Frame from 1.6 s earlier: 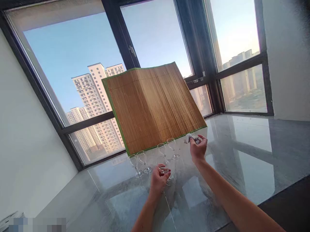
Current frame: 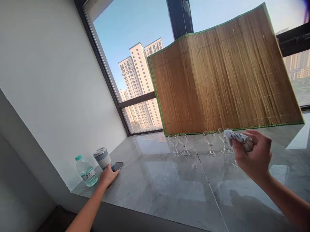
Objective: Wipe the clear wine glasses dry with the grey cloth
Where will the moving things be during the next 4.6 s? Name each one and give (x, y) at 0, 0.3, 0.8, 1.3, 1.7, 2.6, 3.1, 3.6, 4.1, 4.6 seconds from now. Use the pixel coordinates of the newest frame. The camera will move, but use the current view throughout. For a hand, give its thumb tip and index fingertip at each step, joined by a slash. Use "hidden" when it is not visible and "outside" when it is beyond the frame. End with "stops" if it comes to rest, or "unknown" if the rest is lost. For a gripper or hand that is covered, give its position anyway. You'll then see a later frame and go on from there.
grey patterned cloth: (238, 139) (237, 139) (236, 138) (234, 139) (234, 140) (233, 139) (232, 141) (232, 141) (231, 141) (207, 158)
black smartphone: (115, 169) (117, 166) (116, 166) (116, 166) (116, 167) (117, 166) (108, 173) (111, 177) (113, 177) (124, 171)
left hand: (118, 169)/(111, 165) (117, 170)/(113, 162) (116, 171)/(112, 162) (115, 171)/(113, 163) (116, 171)/(113, 163) (116, 170)/(114, 163) (114, 166)/(104, 162) (116, 173)/(111, 166) (119, 164)/(114, 163) (173, 149)/(165, 142)
right hand: (230, 141)/(247, 130) (231, 141)/(246, 130) (230, 141)/(242, 131) (229, 141)/(240, 131) (228, 141)/(239, 131) (228, 142)/(238, 130) (227, 142)/(238, 130) (227, 143)/(238, 130) (224, 142)/(234, 131) (208, 163)/(202, 153)

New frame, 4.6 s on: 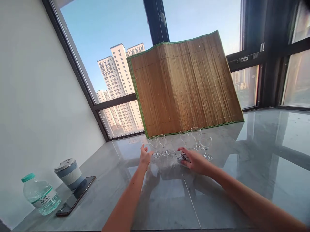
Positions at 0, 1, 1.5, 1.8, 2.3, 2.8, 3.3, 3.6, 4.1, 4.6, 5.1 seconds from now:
grey patterned cloth: (183, 157) (181, 154) (183, 152) (185, 147) (192, 140) (215, 131) (204, 137) (187, 150) (184, 152) (187, 148) (197, 141)
clear wine glass: (154, 146) (166, 156) (170, 151) (174, 150) (173, 149) (181, 149) (190, 148) stops
clear wine glass: (163, 145) (163, 145) (163, 145) (163, 145) (163, 145) (163, 145) (163, 145) (163, 145) (160, 144) (171, 145) (173, 144)
left hand: (153, 151)/(145, 145) (167, 158)/(172, 157) (168, 154)/(167, 146) (168, 156)/(168, 151) (173, 155)/(172, 154) unknown
right hand: (183, 161)/(178, 152) (181, 156)/(177, 149) (179, 154)/(180, 144) (182, 149)/(183, 141) (189, 140)/(192, 134) (210, 130)/(221, 125) (200, 137)/(206, 131) (185, 153)/(183, 144) (182, 156)/(180, 147) (185, 150)/(186, 143) (192, 141)/(195, 136)

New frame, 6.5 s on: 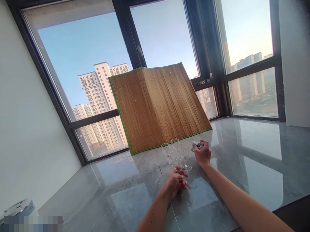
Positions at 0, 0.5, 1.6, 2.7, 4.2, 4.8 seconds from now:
clear wine glass: (172, 160) (172, 160) (172, 162) (171, 158) (137, 165) (130, 169)
clear wine glass: (179, 171) (179, 171) (178, 172) (177, 166) (138, 170) (129, 175)
clear wine glass: (167, 153) (167, 153) (167, 153) (168, 151) (139, 159) (131, 165)
left hand: (184, 180)/(183, 169) (163, 170)/(166, 166) (184, 179)/(179, 163) (182, 174)/(181, 161) (144, 178)/(148, 172) (136, 185)/(142, 175)
right hand: (195, 144)/(200, 141) (195, 145)/(199, 141) (192, 146)/(196, 142) stops

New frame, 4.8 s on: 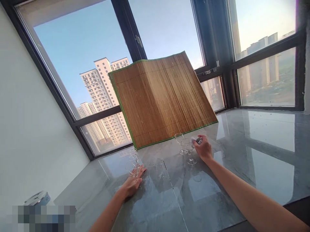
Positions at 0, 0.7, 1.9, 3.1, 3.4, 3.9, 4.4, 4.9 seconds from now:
grey patterned cloth: (198, 141) (197, 141) (197, 141) (189, 149) (188, 150) (185, 152) (183, 154) (182, 154)
clear wine glass: (134, 164) (130, 164) (127, 167) (131, 165) stops
clear wine glass: (134, 169) (129, 171) (126, 175) (124, 178) (124, 178) (126, 179) (130, 176) (130, 176)
left hand: (141, 178)/(146, 169) (139, 181)/(144, 171) (136, 182)/(138, 173) (134, 188)/(135, 176) (134, 189)/(135, 176) (131, 189)/(129, 180) (171, 195)/(167, 190) (190, 163)/(187, 159)
right hand: (194, 140)/(198, 136) (194, 140)/(198, 137) (194, 140)/(197, 137) (189, 151)/(188, 151) unknown

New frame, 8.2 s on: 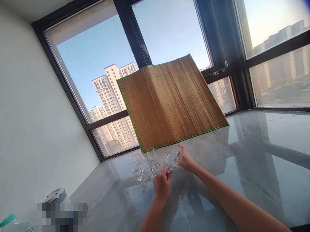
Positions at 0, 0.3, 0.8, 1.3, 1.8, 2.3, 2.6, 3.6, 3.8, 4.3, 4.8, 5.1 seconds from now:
grey patterned cloth: (177, 158) (176, 154) (178, 149) (181, 162) (177, 158) (174, 166) (176, 159) (186, 152) (186, 153) (189, 151) (167, 166) (175, 154)
clear wine glass: (170, 162) (166, 158) (170, 161) (172, 166) (163, 159) (165, 159) (169, 157) (181, 149) stops
clear wine glass: (153, 169) (153, 169) (153, 169) (153, 169) (153, 169) (153, 169) (153, 169) (149, 171) (149, 169) (151, 165) (160, 168) (166, 163)
left hand: (167, 173)/(167, 166) (166, 166)/(165, 162) (169, 170)/(169, 165) (167, 171)/(171, 167) (167, 166)/(167, 161) (177, 176)/(169, 161) (170, 170)/(168, 159) (154, 169)/(145, 167) (155, 168)/(147, 166) (156, 168)/(152, 164) (162, 174)/(162, 162) (167, 172)/(169, 160)
right hand: (178, 159)/(177, 146) (174, 155)/(176, 144) (177, 151)/(176, 142) (177, 161)/(173, 153) (173, 155)/(175, 148) (171, 168)/(168, 158) (174, 162)/(173, 153) (186, 154)/(187, 146) (186, 155)/(187, 147) (190, 153)/(190, 145) (169, 168)/(163, 158) (175, 156)/(172, 148)

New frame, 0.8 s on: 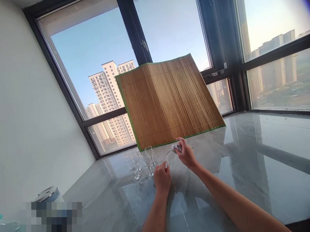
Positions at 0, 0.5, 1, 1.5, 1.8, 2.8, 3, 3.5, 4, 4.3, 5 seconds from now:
grey patterned cloth: (177, 148) (179, 160) (175, 156) (172, 164) (175, 157) (185, 151) (185, 151) (187, 150) (166, 164) (174, 152) (176, 157)
clear wine glass: (170, 159) (171, 164) (162, 157) (164, 157) (168, 154) (180, 148) stops
clear wine glass: (149, 167) (149, 167) (149, 167) (149, 167) (149, 167) (148, 168) (149, 167) (151, 163) (160, 165) (166, 161) (162, 162)
left hand: (167, 168)/(168, 163) (165, 169)/(170, 165) (166, 164)/(166, 159) (175, 174)/(168, 159) (169, 168)/(167, 157) (153, 167)/(144, 165) (153, 166)/(146, 164) (155, 166)/(151, 161) (160, 172)/(161, 160) (166, 170)/(168, 158) (162, 165)/(162, 157)
right hand: (176, 149)/(176, 140) (176, 159)/(172, 151) (173, 153)/(174, 146) (170, 166)/(167, 156) (172, 160)/(172, 151) (185, 153)/(186, 145) (185, 153)/(185, 145) (188, 152)/(188, 144) (168, 166)/(162, 156) (174, 154)/(171, 146) (172, 153)/(169, 146)

